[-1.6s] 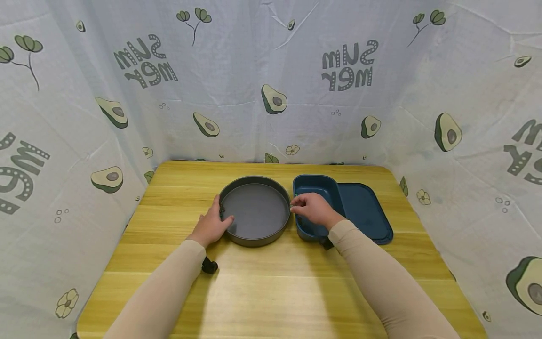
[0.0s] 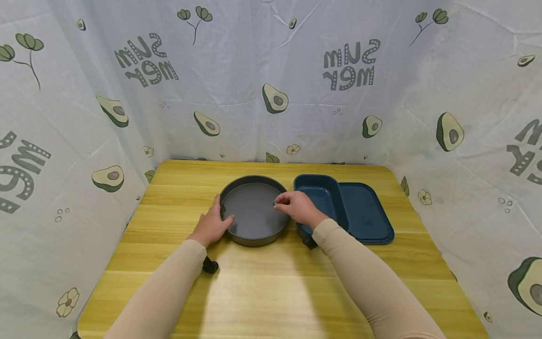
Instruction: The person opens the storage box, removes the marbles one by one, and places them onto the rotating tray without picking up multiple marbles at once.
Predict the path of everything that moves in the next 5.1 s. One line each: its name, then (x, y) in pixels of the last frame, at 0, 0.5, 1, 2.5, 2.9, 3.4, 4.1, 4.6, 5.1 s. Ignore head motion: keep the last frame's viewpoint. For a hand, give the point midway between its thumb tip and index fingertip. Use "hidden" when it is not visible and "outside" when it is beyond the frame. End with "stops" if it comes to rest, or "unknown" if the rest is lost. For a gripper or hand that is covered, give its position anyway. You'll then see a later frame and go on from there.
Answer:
green glass marble: (274, 205) (271, 206) (265, 208) (239, 227) hidden hidden hidden hidden hidden
right hand: (284, 208) (280, 208) (275, 211) (298, 204) (312, 214) (319, 234) (317, 232) (312, 228) (314, 229)

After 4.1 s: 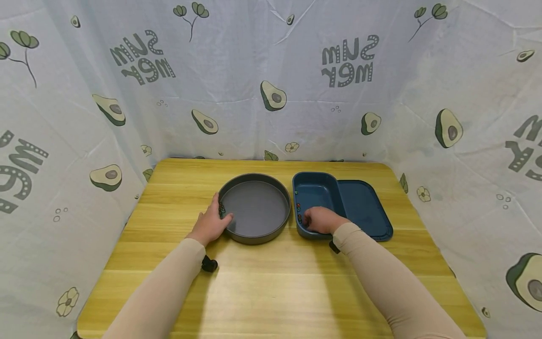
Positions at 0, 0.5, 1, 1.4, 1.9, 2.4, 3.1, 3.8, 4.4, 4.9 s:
dark glass marble: (301, 218) (301, 218) (302, 220) (301, 221) (301, 222) (301, 221) (302, 220) (300, 210) (291, 206) (284, 204)
right hand: (316, 229) (311, 225) (313, 226) (312, 226) (312, 226) (312, 227) (311, 223) (310, 211) (299, 208) (292, 206)

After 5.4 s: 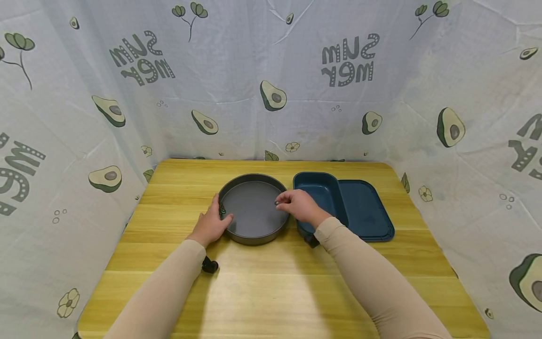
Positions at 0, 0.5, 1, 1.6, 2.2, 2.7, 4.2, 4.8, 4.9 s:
dark glass marble: (276, 204) (270, 205) (266, 207) (264, 208) (249, 222) (249, 222) hidden hidden hidden
right hand: (286, 207) (279, 209) (275, 211) (274, 212) (275, 210) (300, 198) (313, 215) (311, 220) (310, 220)

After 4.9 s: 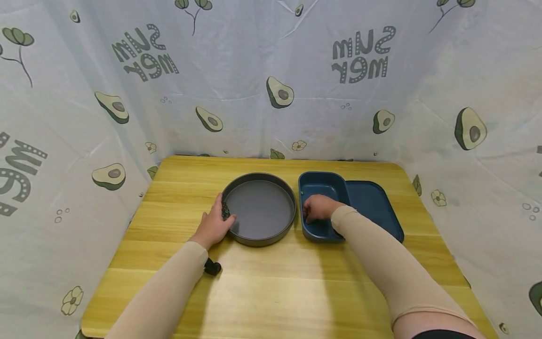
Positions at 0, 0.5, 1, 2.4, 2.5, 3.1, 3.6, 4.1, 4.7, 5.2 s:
dark glass marble: (306, 211) (306, 211) (307, 210) (277, 203) (276, 203) (257, 223) hidden hidden hidden hidden
right hand: (316, 222) (316, 222) (317, 217) (288, 207) (287, 207) (299, 198) (318, 206) (317, 213) (316, 218) (315, 218)

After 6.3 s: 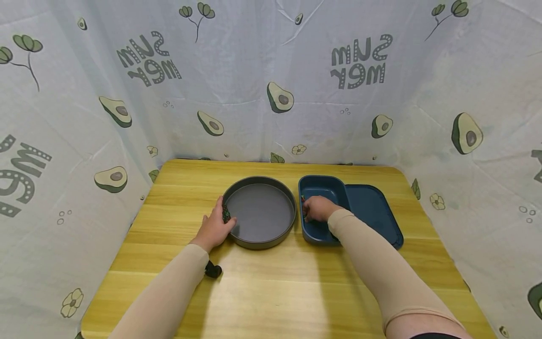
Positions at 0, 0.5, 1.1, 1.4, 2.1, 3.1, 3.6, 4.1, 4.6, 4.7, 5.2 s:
clear greenish glass marble: (305, 208) (305, 208) (308, 202) (303, 197) (277, 203) (266, 207) (265, 207) (242, 228) (242, 228) (242, 228) hidden
right hand: (315, 221) (316, 221) (319, 205) (314, 199) (287, 205) (277, 209) (276, 209) (282, 197) (316, 189) (317, 193) (314, 201)

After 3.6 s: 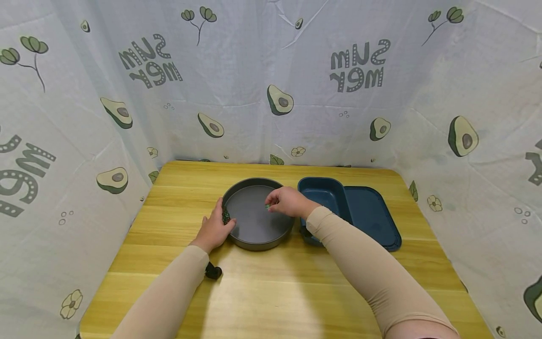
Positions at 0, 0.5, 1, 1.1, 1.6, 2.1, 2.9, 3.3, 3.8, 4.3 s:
clear greenish glass marble: (268, 206) (246, 227) (246, 227) (246, 227) hidden hidden hidden hidden hidden hidden
right hand: (276, 210) (282, 198) (315, 191) (317, 194) (313, 203) (313, 208) (313, 208) (313, 209) (313, 209) (315, 202)

